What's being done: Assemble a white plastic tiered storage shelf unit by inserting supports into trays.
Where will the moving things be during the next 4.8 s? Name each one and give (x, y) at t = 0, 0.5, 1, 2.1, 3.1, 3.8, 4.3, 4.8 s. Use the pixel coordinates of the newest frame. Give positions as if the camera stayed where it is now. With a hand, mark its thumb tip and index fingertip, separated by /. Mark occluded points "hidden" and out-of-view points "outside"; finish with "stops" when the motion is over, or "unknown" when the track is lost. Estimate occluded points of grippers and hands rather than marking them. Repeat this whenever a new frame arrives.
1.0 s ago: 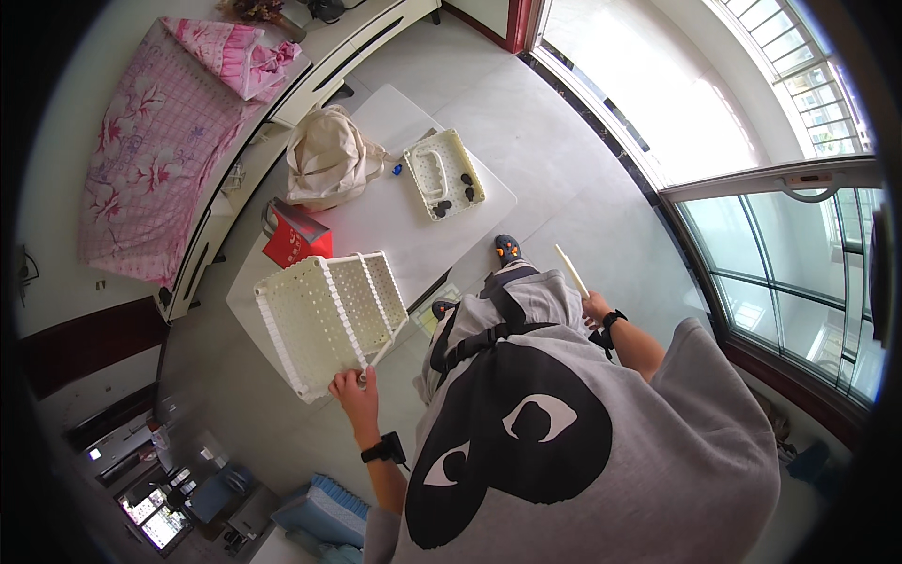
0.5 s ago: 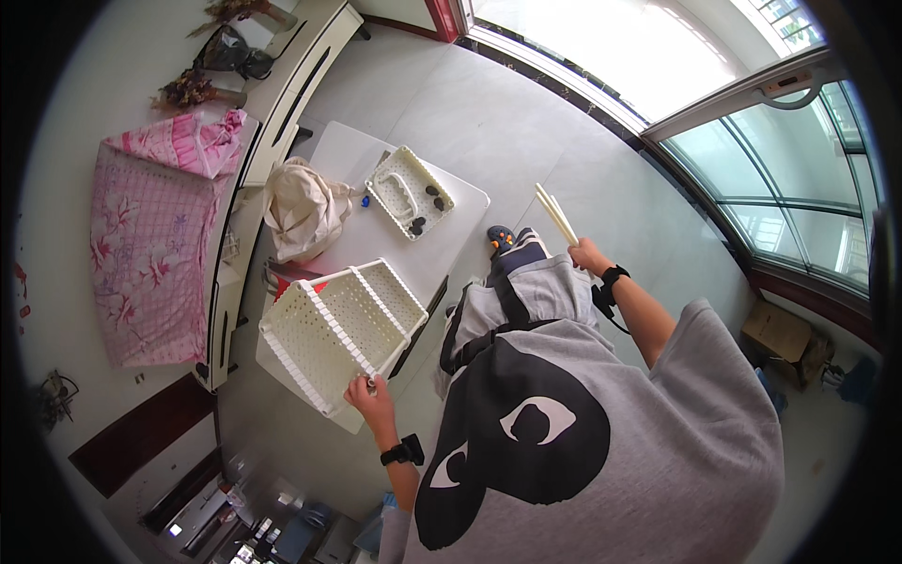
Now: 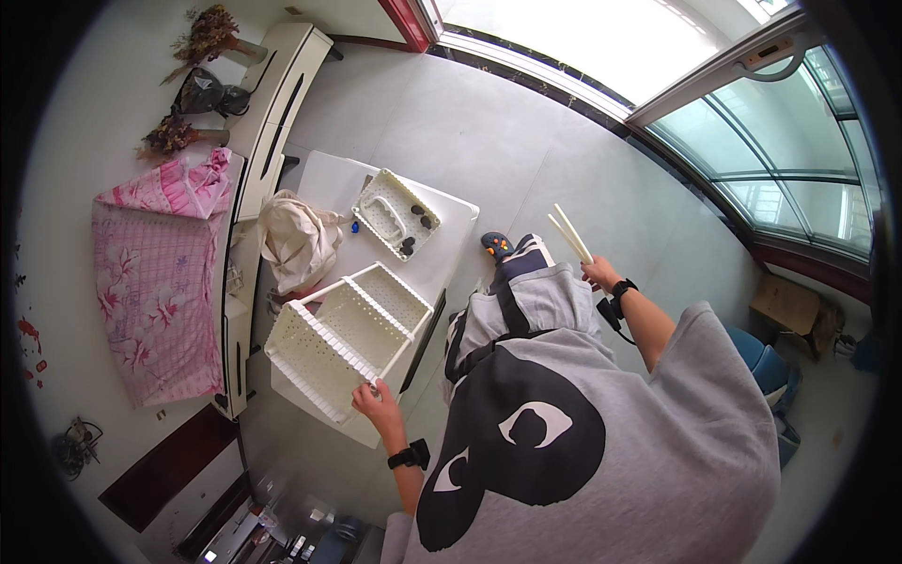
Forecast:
white plastic tiered shelf unit: (347, 341) (343, 352) (343, 392) (313, 417) (321, 362) (320, 357) (332, 363) (334, 357)
white plastic support rod: hidden hidden (444, 415) (353, 462) (315, 422) (324, 420) (347, 418) (346, 412)
white plastic support rod: (574, 234) (508, 203) (426, 420) (374, 444) (379, 404) (365, 401) (371, 419) (357, 412)
white plastic support rod: (568, 240) (507, 207) (450, 388) (420, 410) (357, 380) (352, 388) (386, 388) (364, 340)
left hand: (381, 381)/(377, 387) (386, 396)/(371, 395) (460, 405)/(449, 395) (353, 455)/(344, 456) (327, 420)/(323, 417) (334, 417)/(328, 416) (352, 416)/(346, 414) (353, 410)/(349, 407)
right hand: (585, 266)/(582, 264) (540, 238)/(533, 232) (470, 376)/(465, 366) (418, 417)/(431, 419) (385, 384)/(381, 376) (383, 383)/(377, 377) (409, 401)/(394, 377) (387, 374)/(386, 349)

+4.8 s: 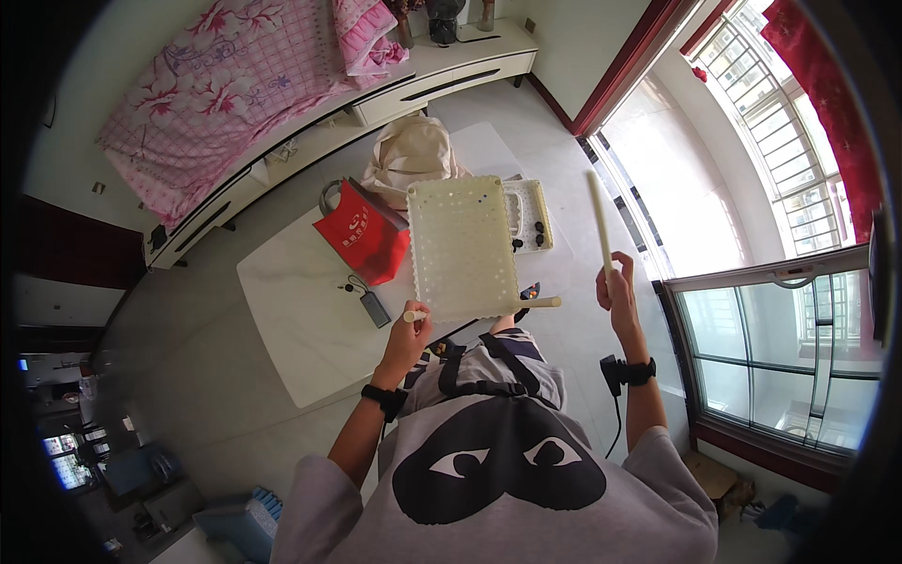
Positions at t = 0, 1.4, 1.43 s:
white plastic support rod: (600, 228) (502, 160) (502, 157)
right hand: (599, 268)/(600, 251) (522, 144)/(522, 143) (519, 139)/(520, 138)

